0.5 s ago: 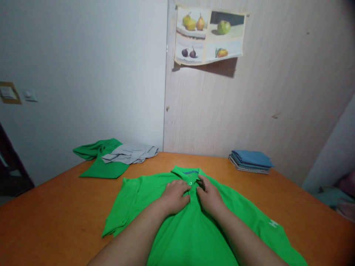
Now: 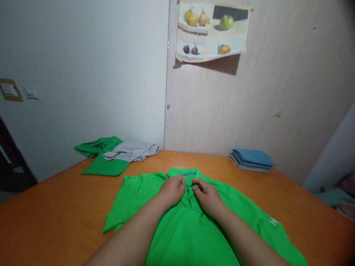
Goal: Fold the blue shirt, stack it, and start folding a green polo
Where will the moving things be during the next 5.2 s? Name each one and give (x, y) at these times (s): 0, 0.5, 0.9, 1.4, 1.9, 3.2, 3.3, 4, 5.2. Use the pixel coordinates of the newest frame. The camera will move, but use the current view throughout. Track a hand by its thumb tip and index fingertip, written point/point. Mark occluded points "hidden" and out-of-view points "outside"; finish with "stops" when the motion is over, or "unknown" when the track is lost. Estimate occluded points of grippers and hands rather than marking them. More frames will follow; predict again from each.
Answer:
green polo shirt with white logo: (189, 225) (189, 226) (189, 227) (189, 227) (191, 228) (191, 232) (191, 232) (190, 233) (191, 228)
left hand: (182, 186)/(185, 188) (183, 187)/(185, 185) (183, 188)/(186, 187) (185, 184)/(187, 186) (189, 184)/(189, 184) (193, 182)/(191, 183) (192, 183)/(189, 181) (189, 184)/(185, 176) (174, 171)/(175, 168)
right hand: (194, 187)/(191, 182) (193, 192)/(193, 190) (192, 193)/(189, 188) (193, 189)/(190, 185) (195, 183)/(193, 184) (194, 185)/(195, 189) (194, 186)/(194, 189) (192, 187)/(193, 189) (207, 176)/(207, 182)

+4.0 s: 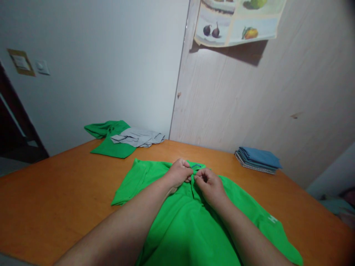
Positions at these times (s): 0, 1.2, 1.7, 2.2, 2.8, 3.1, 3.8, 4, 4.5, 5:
green polo shirt with white logo: (190, 218) (193, 214) (192, 213) (191, 211) (190, 211) stops
left hand: (193, 174)/(189, 166) (179, 160)/(180, 157) (174, 173)/(177, 164) (186, 168)/(183, 169) (179, 174)/(189, 170) (179, 174)/(186, 170) (175, 161)/(179, 161) (175, 164)/(182, 160) (186, 170)/(187, 171) (183, 165)/(187, 162)
right hand: (196, 176)/(197, 179) (211, 168)/(211, 174) (209, 171)/(207, 174) (204, 173)/(203, 171) (200, 175)/(200, 168) (199, 177)/(196, 166) (199, 178)/(197, 168) (198, 179)/(197, 168) (193, 181)/(191, 167) (198, 174)/(196, 176)

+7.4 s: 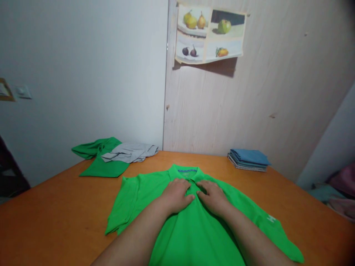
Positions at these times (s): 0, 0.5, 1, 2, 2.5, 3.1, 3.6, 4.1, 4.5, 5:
left hand: (194, 197)/(193, 188) (195, 201)/(194, 189) (197, 199)/(194, 186) (178, 192)/(175, 187) (178, 189)/(175, 187) (194, 199)/(193, 190) (193, 198)/(192, 189) (194, 197)/(192, 185) (194, 198)/(192, 186) (194, 199)/(192, 192)
right hand: (198, 192)/(196, 184) (202, 190)/(202, 183) (202, 190)/(202, 183) (193, 193)/(194, 189) (189, 196)/(188, 194) (199, 189)/(196, 189) (196, 189)/(196, 176) (197, 189)/(197, 181) (209, 181)/(208, 176) (247, 166)/(248, 162)

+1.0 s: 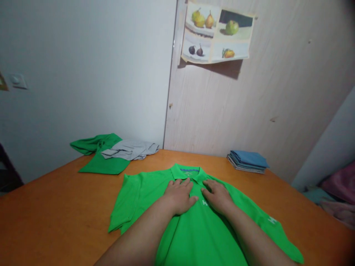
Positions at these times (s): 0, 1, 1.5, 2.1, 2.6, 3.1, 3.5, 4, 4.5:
left hand: (199, 199)/(196, 186) (180, 191)/(177, 186) (180, 188)/(177, 186) (195, 199)/(194, 190) (195, 197)/(193, 188) (196, 197)/(193, 185) (196, 198)/(193, 186) (196, 198)/(194, 191) (200, 204)/(199, 195)
right hand: (203, 190)/(203, 183) (195, 193)/(195, 189) (191, 196)/(189, 193) (200, 188)/(197, 188) (197, 189)/(197, 176) (198, 188)/(198, 180) (210, 181)/(209, 176) (249, 167)/(249, 164) (266, 203)/(271, 206)

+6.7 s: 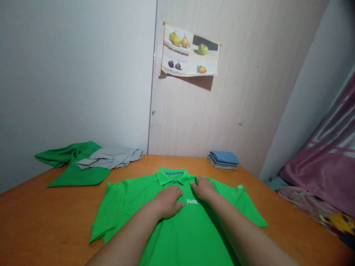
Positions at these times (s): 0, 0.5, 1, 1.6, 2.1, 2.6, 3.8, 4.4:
green polo shirt with white logo: (177, 225) (177, 225) (179, 224) (177, 223) (177, 224) (177, 225) (166, 224) (166, 224)
left hand: (184, 207)/(184, 196) (184, 210)/(186, 195) (170, 192)/(173, 189) (169, 191)/(170, 189) (169, 196)/(170, 192) (172, 200)/(177, 192) (148, 185)/(147, 181) (145, 192)/(140, 185)
right hand: (191, 182)/(194, 178) (181, 183)/(181, 177) (183, 181)/(180, 178) (178, 189)/(176, 188) (173, 196)/(175, 188) (176, 187)/(172, 185) (175, 184)/(172, 183) (175, 184)/(172, 182)

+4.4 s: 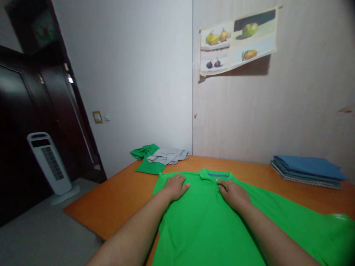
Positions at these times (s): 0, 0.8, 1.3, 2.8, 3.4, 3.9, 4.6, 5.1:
green polo shirt with white logo: (211, 228) (219, 228) (223, 229) stops
left hand: (190, 187)/(186, 180) (209, 183)/(208, 181) unknown
right hand: (220, 186)/(217, 184) (215, 185)/(213, 182) (165, 248)/(156, 229) outside/(166, 249) outside/(165, 248) (181, 230)/(167, 240) (185, 225)/(173, 228) outside

